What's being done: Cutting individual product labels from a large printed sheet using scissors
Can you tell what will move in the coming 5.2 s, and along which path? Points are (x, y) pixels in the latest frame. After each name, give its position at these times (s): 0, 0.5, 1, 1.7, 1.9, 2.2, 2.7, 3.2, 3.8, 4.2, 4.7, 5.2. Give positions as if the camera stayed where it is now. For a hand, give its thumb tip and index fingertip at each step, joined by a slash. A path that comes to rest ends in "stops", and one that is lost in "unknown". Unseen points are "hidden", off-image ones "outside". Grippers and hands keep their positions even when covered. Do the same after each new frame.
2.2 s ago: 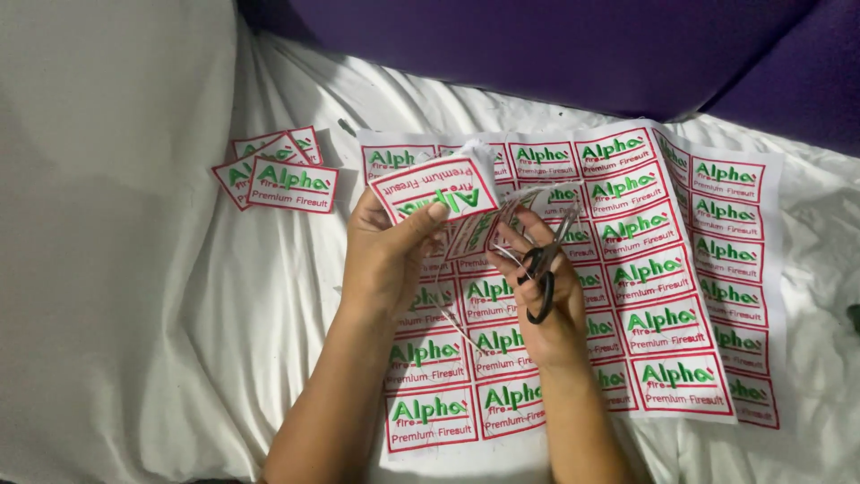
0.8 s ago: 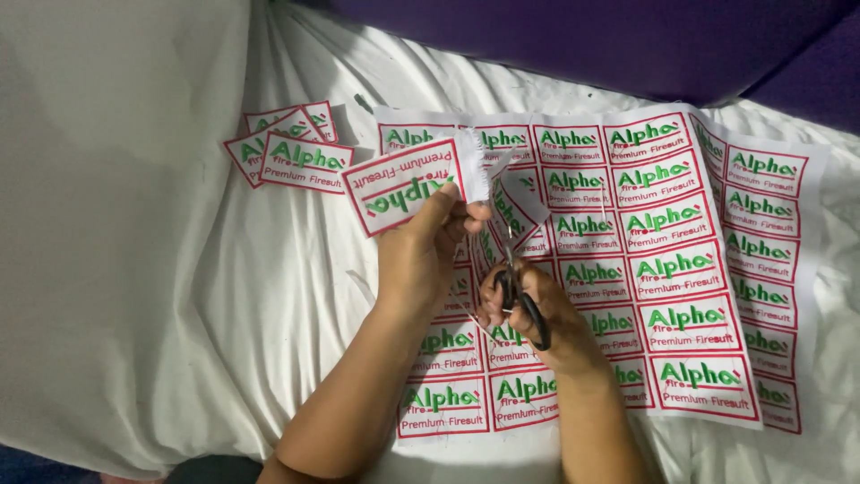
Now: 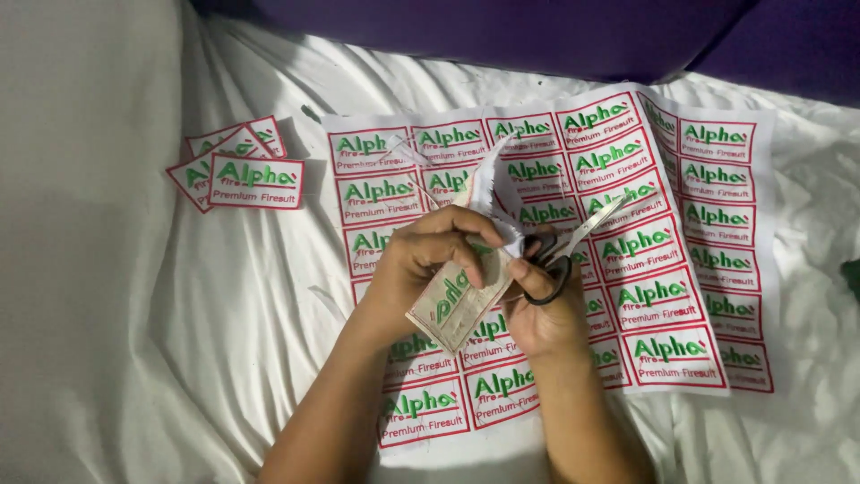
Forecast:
black-handled scissors: (564, 250) (606, 253) (590, 256) (470, 281) (477, 275) (484, 265) (481, 262) (481, 260) (487, 261) (492, 260) (498, 259) (505, 258)
single Alpha label: (461, 296) (497, 234) (478, 239) (380, 196) (393, 200) (411, 206) (412, 205) (412, 204) (424, 211) (432, 212) (440, 214) (450, 218)
ragged offcut of label sheet: (484, 181) (536, 173) (535, 174) (430, 167) (426, 151) (417, 155) (418, 153) (417, 151) (428, 156) (435, 156) (441, 154) (452, 155)
left hand: (497, 284)/(486, 271) (538, 276)/(532, 235) (531, 243)/(515, 224) (417, 197)/(412, 190) (434, 204)/(427, 198) (448, 218)/(443, 218) (445, 216)/(444, 217) (449, 217)/(448, 224) (460, 221)/(455, 221) (474, 233)/(464, 227) (483, 233)/(474, 225) (492, 235)/(484, 224)
right hand: (509, 260)/(525, 227) (548, 245)/(575, 220) (528, 248)/(558, 229) (475, 316)/(457, 315) (478, 304)/(461, 310) (486, 299)/(472, 303) (483, 295)/(472, 305) (481, 292)/(478, 303) (487, 288)/(483, 304) (490, 287)/(483, 299) (498, 284)/(490, 297) (505, 281)/(497, 296)

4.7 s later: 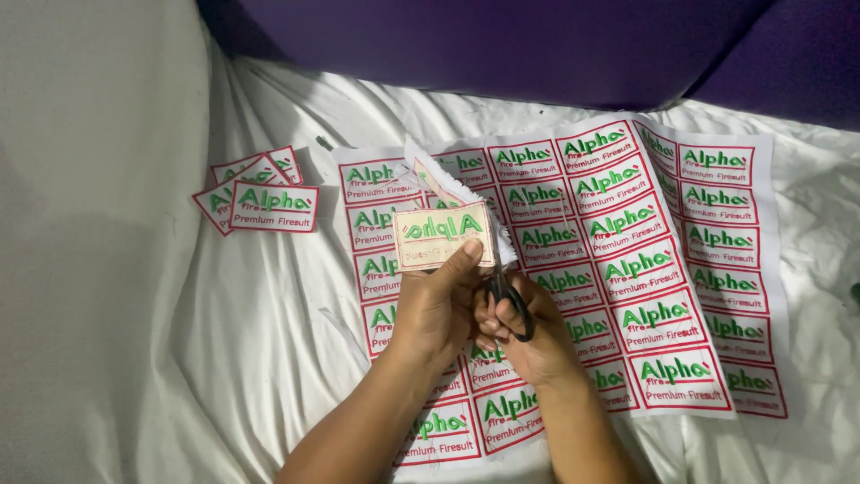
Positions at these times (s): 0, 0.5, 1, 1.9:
black-handled scissors: (500, 280) (506, 278) (512, 277) (575, 260)
single Alpha label: (443, 237) (453, 240) (461, 243) (481, 291)
ragged offcut of label sheet: (443, 181) (453, 182) (459, 183) (462, 190)
left hand: (483, 254)/(476, 246) (492, 256)/(485, 246) (501, 259)/(495, 248) (510, 280)/(498, 262)
right hand: (500, 303)/(493, 316) (506, 300)/(499, 315) (512, 295)/(501, 313) (543, 271)/(547, 271)

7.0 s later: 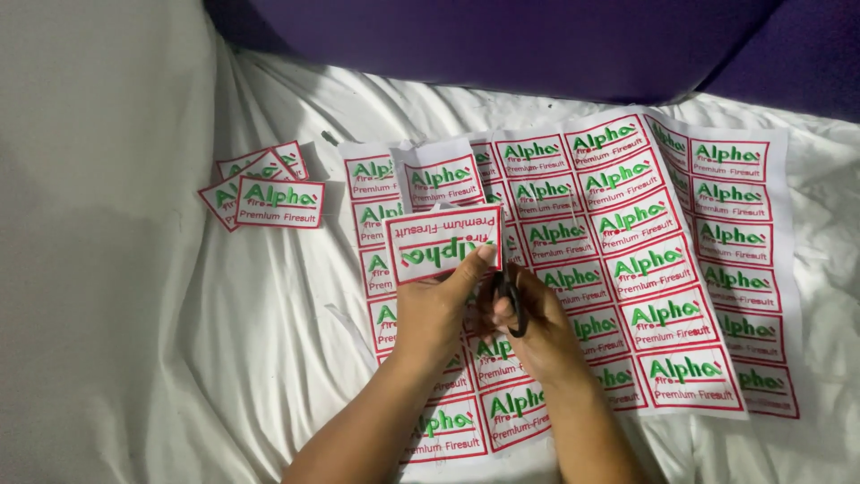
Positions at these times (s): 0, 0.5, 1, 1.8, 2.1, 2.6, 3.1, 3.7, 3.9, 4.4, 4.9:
black-handled scissors: (508, 280) (516, 282) (502, 282) (487, 285) (498, 282) (513, 271) (507, 277) (488, 292) stops
single Alpha label: hidden hidden (413, 236) (414, 238) (410, 235) (420, 239) (422, 199) (424, 196) stops
right hand: (493, 301)/(497, 311) (506, 301)/(498, 299) (499, 308)/(492, 318) (477, 315)/(482, 318) (492, 306)/(492, 318) (502, 290)/(502, 304) (489, 292)/(497, 305) (483, 318)/(483, 320) (482, 322)/(482, 323) (483, 318)/(483, 324) (481, 315)/(483, 323)

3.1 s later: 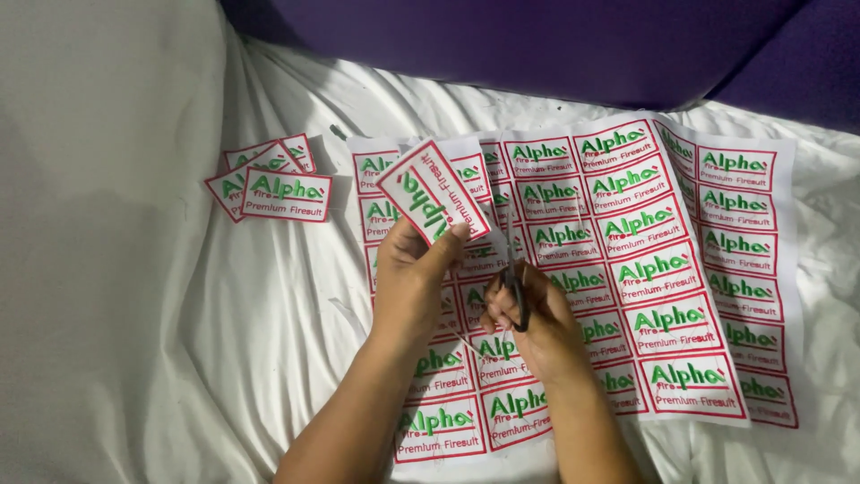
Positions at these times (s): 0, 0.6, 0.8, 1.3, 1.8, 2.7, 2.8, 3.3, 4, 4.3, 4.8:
black-handled scissors: (515, 277) (495, 291) (495, 291) (495, 288) stops
left hand: (466, 228)/(457, 232) (456, 223)/(453, 218) (460, 227)/(457, 221) (463, 227)/(460, 227) (463, 227)/(460, 227) (458, 226)/(443, 214) (459, 227)/(445, 214) (463, 225)/(447, 215) (460, 227)/(447, 219) (461, 225)/(447, 216) (471, 233)/(457, 225)
right hand: (497, 291)/(503, 305) (491, 317)/(490, 319) (490, 321)/(488, 322) (490, 317)/(489, 323) (488, 314)/(489, 322) (485, 310)/(486, 322) (483, 310)/(485, 323) (479, 310)/(487, 322) (477, 308)/(484, 316) stops

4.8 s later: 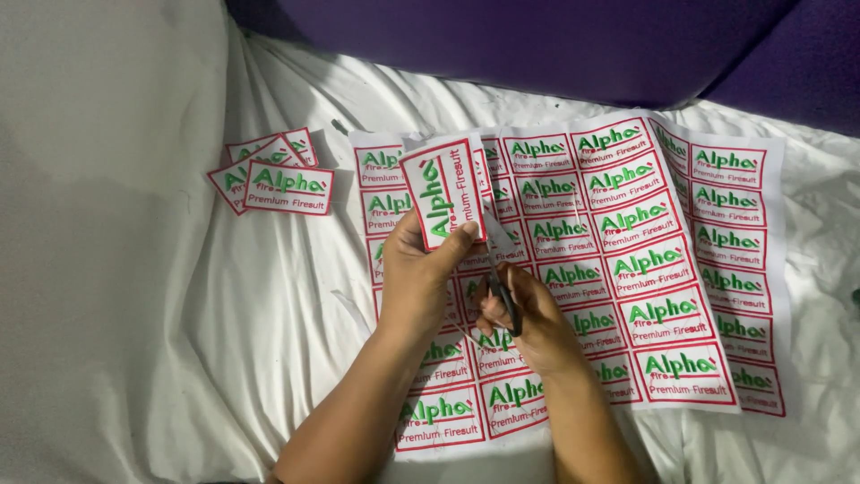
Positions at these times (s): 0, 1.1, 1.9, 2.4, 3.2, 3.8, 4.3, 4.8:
black-handled scissors: (494, 276) (482, 295) (499, 262) (482, 269) stops
single Alpha label: (443, 194) (416, 212) (403, 199) (400, 189) (424, 194) (422, 197) (420, 196) (427, 200)
left hand: (476, 226)/(462, 219) (392, 200)/(377, 200) (418, 196)/(395, 173) (430, 202)/(403, 181) (456, 215)/(438, 197) (457, 215)/(438, 196) (459, 214)/(439, 195) (465, 218)/(443, 196)
right hand: (487, 298)/(491, 305) (471, 336)/(478, 317) (485, 271)/(483, 278) (477, 286)/(470, 297) (480, 297)/(473, 305) (476, 295)/(471, 305) (477, 294)/(471, 301) (483, 294)/(474, 298)

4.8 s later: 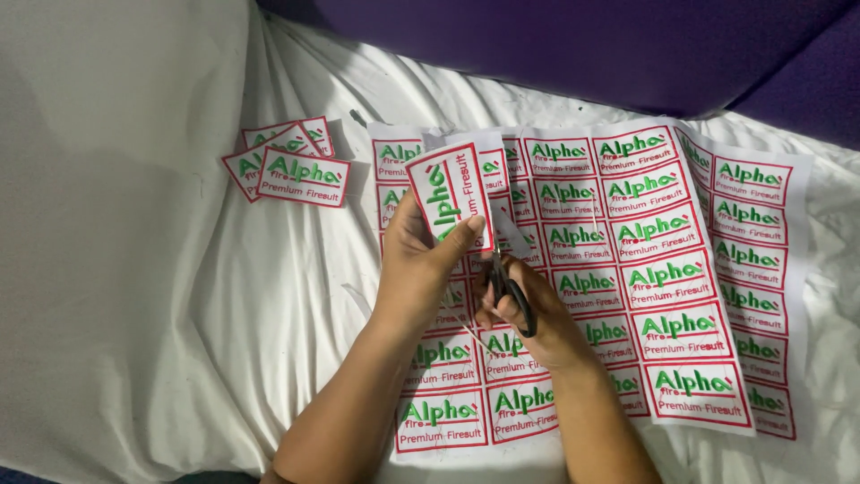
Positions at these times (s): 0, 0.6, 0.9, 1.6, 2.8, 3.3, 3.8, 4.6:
black-handled scissors: (500, 273) (499, 272) (499, 272) (494, 275) (579, 261) (535, 270) (537, 265) (543, 260)
single Alpha label: (450, 198) (449, 197) (445, 196) (435, 192) (509, 247) (482, 275) (481, 277) (487, 270)
left hand: (488, 218)/(466, 194) (489, 218)/(467, 195) (485, 215)/(463, 196) (471, 207)/(449, 192) (473, 232)/(496, 185) (495, 228)/(491, 208) (489, 228)/(493, 217) (495, 244)/(497, 216)
right hand: (500, 297)/(489, 300) (498, 296)/(490, 302) (500, 299)/(487, 304) (492, 296)/(494, 306) (532, 267)/(562, 266) (499, 286)/(528, 280) (502, 283)/(530, 277) (507, 276)/(536, 272)

